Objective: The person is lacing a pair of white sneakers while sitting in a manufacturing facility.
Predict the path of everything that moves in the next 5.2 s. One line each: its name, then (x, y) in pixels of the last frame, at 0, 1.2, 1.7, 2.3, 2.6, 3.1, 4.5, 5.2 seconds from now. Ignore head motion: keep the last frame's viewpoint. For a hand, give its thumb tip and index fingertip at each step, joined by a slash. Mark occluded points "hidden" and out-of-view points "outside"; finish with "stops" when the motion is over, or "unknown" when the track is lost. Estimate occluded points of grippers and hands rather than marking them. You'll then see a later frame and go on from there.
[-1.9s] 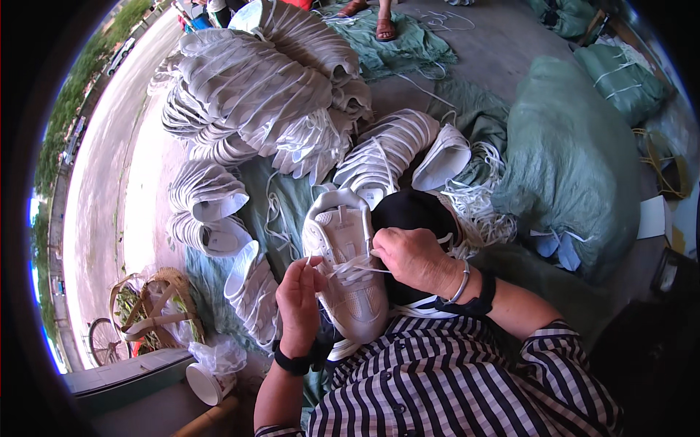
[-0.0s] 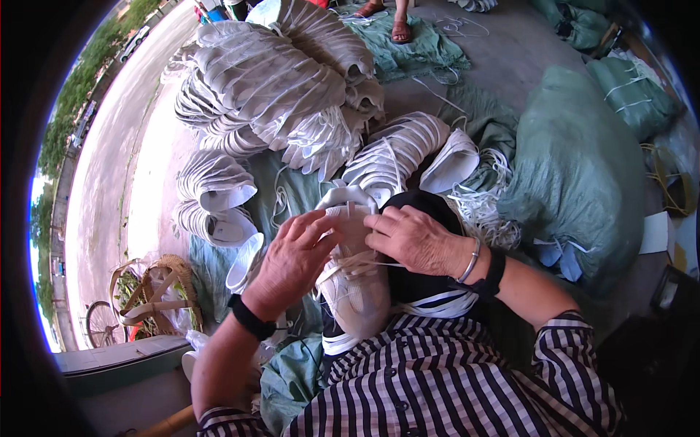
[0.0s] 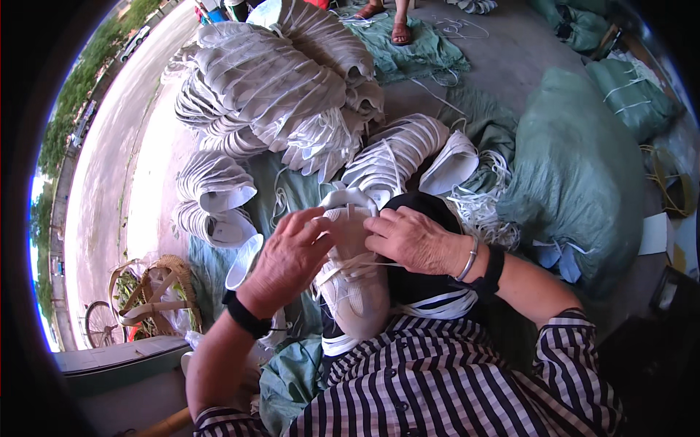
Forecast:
white shoelace: (352, 265) (360, 261) (383, 247) (389, 243) (394, 242) (378, 257) (379, 250) (361, 251)
left hand: (320, 261)/(330, 238) (350, 236)/(348, 234) (337, 251)/(342, 242) (357, 254)/(361, 244) (370, 245)/(367, 239) (420, 296)/(420, 291) (364, 247)/(360, 237) (200, 251)/(209, 240)
right hand: (388, 245)/(377, 238) (374, 238)/(372, 232) (387, 208)/(381, 207) (389, 206)/(382, 204) (378, 211)/(377, 212) (369, 230)/(372, 226) (378, 223)/(379, 223) (499, 183)/(494, 190)

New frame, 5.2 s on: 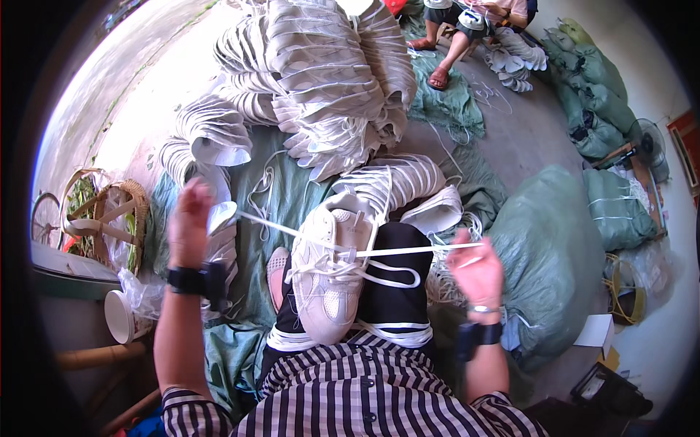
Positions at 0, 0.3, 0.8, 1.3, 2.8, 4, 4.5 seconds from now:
white shoelace: (348, 259) (346, 259) (373, 261) (347, 259) (344, 260) (332, 260) (337, 262)
left hand: (177, 193)/(190, 186) (188, 212)/(199, 203) (342, 261)/(346, 258) (313, 243)/(312, 239) (287, 216)/(295, 210) (249, 223)/(257, 221) (223, 208)/(230, 200)
right hand: (483, 243)/(477, 247) (542, 257)/(537, 254) (438, 241)/(428, 231) (382, 258)/(379, 248) (370, 282)/(366, 276) (354, 269)/(357, 266) (370, 268)/(372, 266)

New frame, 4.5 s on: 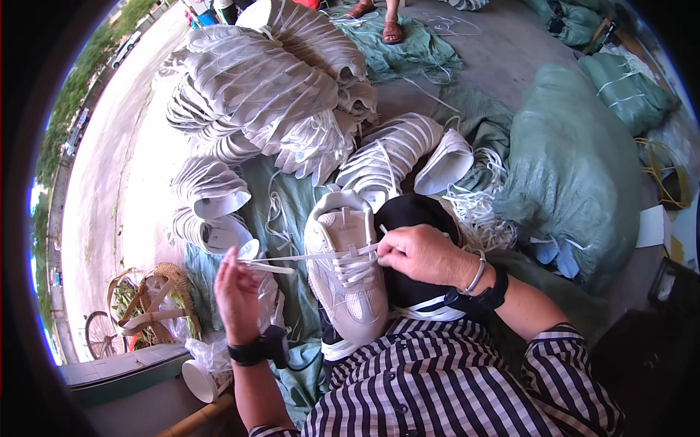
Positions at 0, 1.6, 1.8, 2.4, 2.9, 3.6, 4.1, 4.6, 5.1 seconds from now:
white shoelace: (350, 262) (353, 263) (351, 264) (352, 262) (351, 268) (386, 248) (519, 221) (368, 230) (371, 220)
left hand: (231, 257)/(236, 247) (317, 261)/(321, 265) (320, 260)/(323, 269) (329, 258)/(322, 258) (320, 267)/(332, 246) (361, 263)/(361, 255) (373, 249)/(358, 249) (314, 266)/(321, 253) (312, 267)/(315, 255)
right hand: (382, 257)/(385, 252) (380, 243)/(383, 241) (376, 245)/(379, 242) (383, 242)/(380, 240) (375, 247)/(377, 243) (365, 213)/(366, 209) unknown

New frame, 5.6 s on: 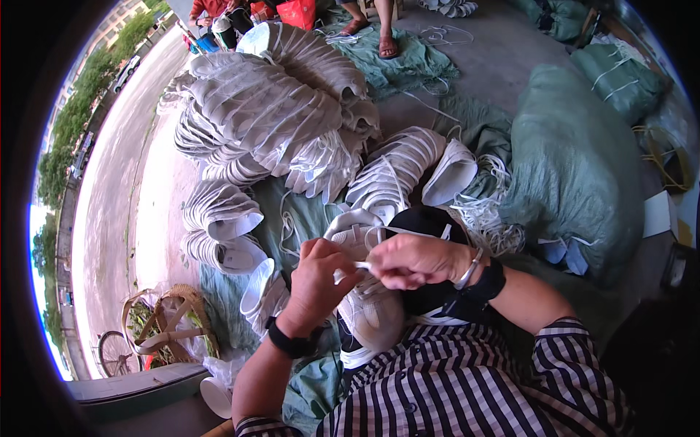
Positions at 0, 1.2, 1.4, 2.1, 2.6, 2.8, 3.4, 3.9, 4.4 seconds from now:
left hand: (355, 279)/(347, 274) (225, 254)/(234, 259) (190, 283)/(196, 279) (219, 271)/(229, 269) (334, 262)/(336, 278) (318, 264)/(322, 261) (325, 271)/(332, 273) (341, 267)/(345, 273) (342, 260)/(345, 268)
right hand: (377, 252)/(383, 269) (605, 135)/(599, 137) (587, 156)/(585, 159) (406, 228)/(401, 222) (389, 249)/(395, 248) (388, 249)/(393, 247) (385, 247)/(390, 243) (395, 248)/(394, 246) (398, 245)/(397, 245)

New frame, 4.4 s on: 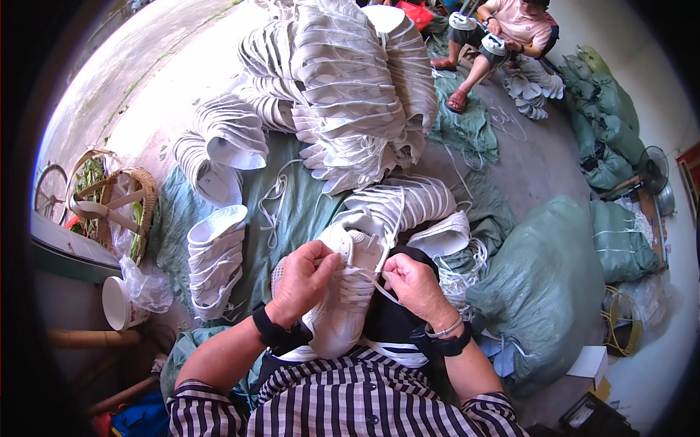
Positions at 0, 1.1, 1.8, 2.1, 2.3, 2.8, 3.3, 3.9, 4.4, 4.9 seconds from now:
white sneaker upper: (345, 287) (339, 285) (352, 299) (353, 301) (355, 323) (344, 286) stops
white shoelace: (359, 275) (357, 282) (374, 286) (379, 301) (371, 314) (360, 264) (359, 268) stops
left hand: (337, 257)/(334, 265) (351, 269)/(347, 257) (399, 223)/(414, 228) (392, 278)/(385, 288) (387, 282)/(393, 290) (270, 199)/(278, 215) (215, 191)/(212, 182) (310, 262)/(311, 252) (314, 271)/(316, 265) (222, 192)/(227, 170)
right hand: (388, 272)/(387, 271) (378, 264)/(377, 260) (417, 270)/(397, 270) (412, 309)/(399, 308) (372, 327)/(379, 314) (483, 232)/(472, 240) (416, 240)/(416, 237) (390, 264)/(391, 264) (385, 265)/(384, 261) (378, 260)/(379, 258)

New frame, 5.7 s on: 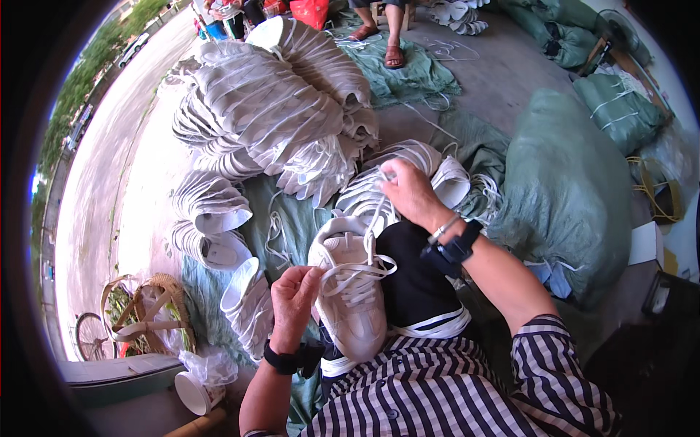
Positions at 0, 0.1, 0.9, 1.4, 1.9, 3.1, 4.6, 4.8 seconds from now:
white sneaker upper: (349, 290) (348, 290) (350, 291) (349, 290) (349, 289) (312, 308) (210, 260) (231, 256)
white shoelace: (357, 272) (354, 273) (353, 281) (354, 271) (353, 272) (300, 296) hidden hidden
left hand: (315, 271)/(322, 272) (317, 272)/(323, 272) (326, 265)/(319, 269) (317, 256)/(325, 270) (318, 269)/(324, 284) (268, 264)/(280, 260) (240, 296)/(236, 283) (233, 294)/(233, 291)
right hand: (378, 181)/(381, 176) (364, 209)/(366, 206) (343, 261)/(330, 253) (370, 220)/(371, 218) (402, 219)/(404, 217) (337, 254)/(340, 262) (320, 264)/(288, 224) (441, 214)/(436, 193)

